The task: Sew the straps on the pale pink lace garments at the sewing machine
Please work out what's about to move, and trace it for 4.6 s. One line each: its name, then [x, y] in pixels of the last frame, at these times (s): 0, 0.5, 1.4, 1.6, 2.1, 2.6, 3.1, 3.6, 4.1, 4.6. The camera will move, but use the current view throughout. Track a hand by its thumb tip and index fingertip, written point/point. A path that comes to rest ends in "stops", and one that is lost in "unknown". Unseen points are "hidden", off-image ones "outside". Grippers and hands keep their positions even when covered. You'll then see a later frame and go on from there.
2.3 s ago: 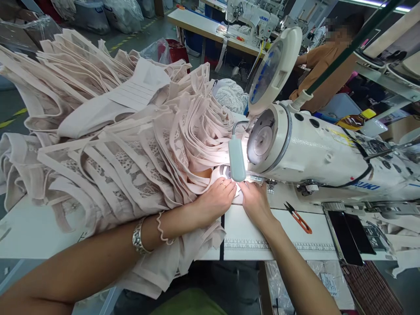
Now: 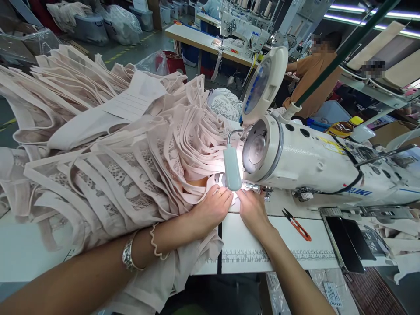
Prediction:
pale pink lace garment: [186, 254] [186, 252] [182, 240] [182, 239] [181, 241] [181, 241] [183, 239] stops
small metal tweezers: hidden hidden hidden hidden hidden [245, 207] [244, 198] hidden hidden hidden
left hand: [225, 201]/[230, 199] [225, 199]/[228, 197] [225, 187]/[225, 191] [226, 191]/[227, 190] [225, 196]/[223, 201] [224, 194]/[220, 199] [222, 195]/[222, 196] [223, 195]/[223, 196] [223, 188]/[224, 192] [220, 189]/[219, 194]
right hand: [246, 198]/[231, 189] [241, 196]/[231, 190] [245, 197]/[231, 191] [243, 196]/[234, 191] [235, 196]/[232, 203] [240, 200]/[231, 198] [243, 202]/[229, 202] [244, 200]/[229, 199] [246, 200]/[230, 194] [245, 198]/[228, 187]

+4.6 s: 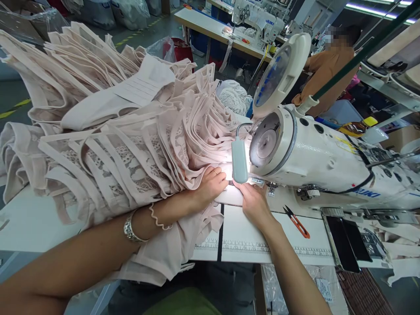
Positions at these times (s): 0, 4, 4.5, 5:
pale pink lace garment: [185, 226] [193, 205] [190, 214] [193, 210]

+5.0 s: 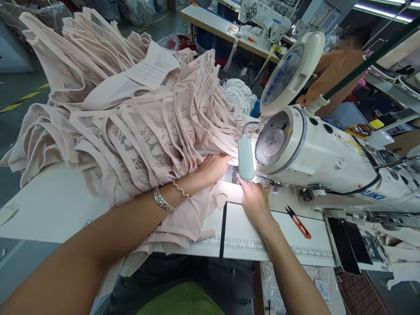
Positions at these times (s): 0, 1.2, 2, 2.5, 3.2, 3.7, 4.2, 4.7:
pale pink lace garment: [196, 207] [178, 215] [170, 230] [162, 244] [168, 242] [176, 233] [154, 197] [154, 197]
left hand: [224, 165]/[229, 163] [220, 170]/[222, 176] unknown
right hand: [251, 190]/[239, 176] [240, 179]/[236, 173] [253, 186]/[247, 181] [255, 186]/[250, 183] [254, 186]/[248, 184] [254, 186]/[247, 185] [265, 181]/[265, 179] [269, 189]/[264, 187]

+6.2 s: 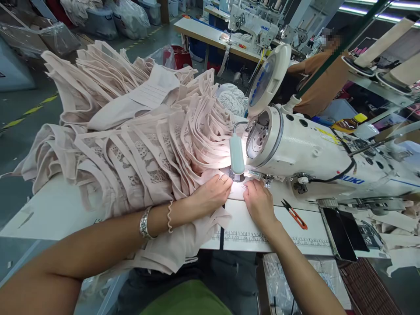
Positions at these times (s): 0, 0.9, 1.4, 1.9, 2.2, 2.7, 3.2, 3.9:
left hand: [223, 187]/[225, 188] [226, 196]/[236, 193] [229, 192]/[231, 193] [227, 194]/[236, 188] [225, 188]/[226, 192] [232, 192]/[234, 192] [230, 191]/[237, 186] [229, 190]/[233, 186]
right hand: [250, 187]/[245, 187] [242, 185]/[238, 189] [237, 194]/[236, 185] [238, 194]/[235, 182] [237, 189]/[234, 181] [246, 186]/[233, 176] stops

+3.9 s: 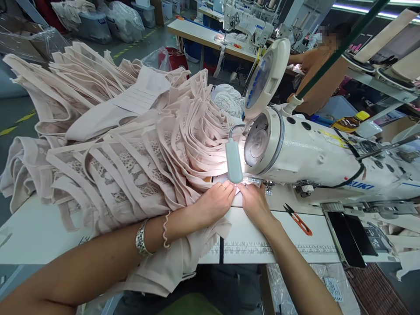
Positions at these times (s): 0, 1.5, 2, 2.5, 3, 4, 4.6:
pale pink lace garment: [184, 245] [186, 229] [186, 232] [186, 230] [186, 231] [186, 230] [187, 227]
small metal tweezers: hidden hidden hidden [245, 201] [246, 201] [245, 192] hidden
right hand: [246, 190]/[232, 183] [241, 192]/[234, 190] [234, 192]/[234, 198] [239, 192]/[235, 195] [242, 194]/[234, 194] [245, 196]/[231, 196] [246, 197]/[230, 193]

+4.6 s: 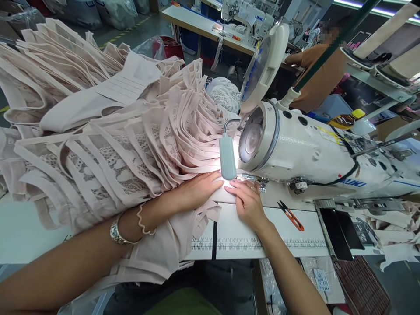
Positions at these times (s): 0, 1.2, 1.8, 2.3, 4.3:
left hand: [218, 186]/[222, 189] [217, 176]/[218, 179] [220, 171]/[224, 174] [221, 172]/[222, 174] [214, 169]/[222, 171]
right hand: [240, 194]/[225, 189] [239, 188]/[230, 182] [242, 188]/[233, 190] [243, 188]/[230, 178] [228, 195]/[222, 192]

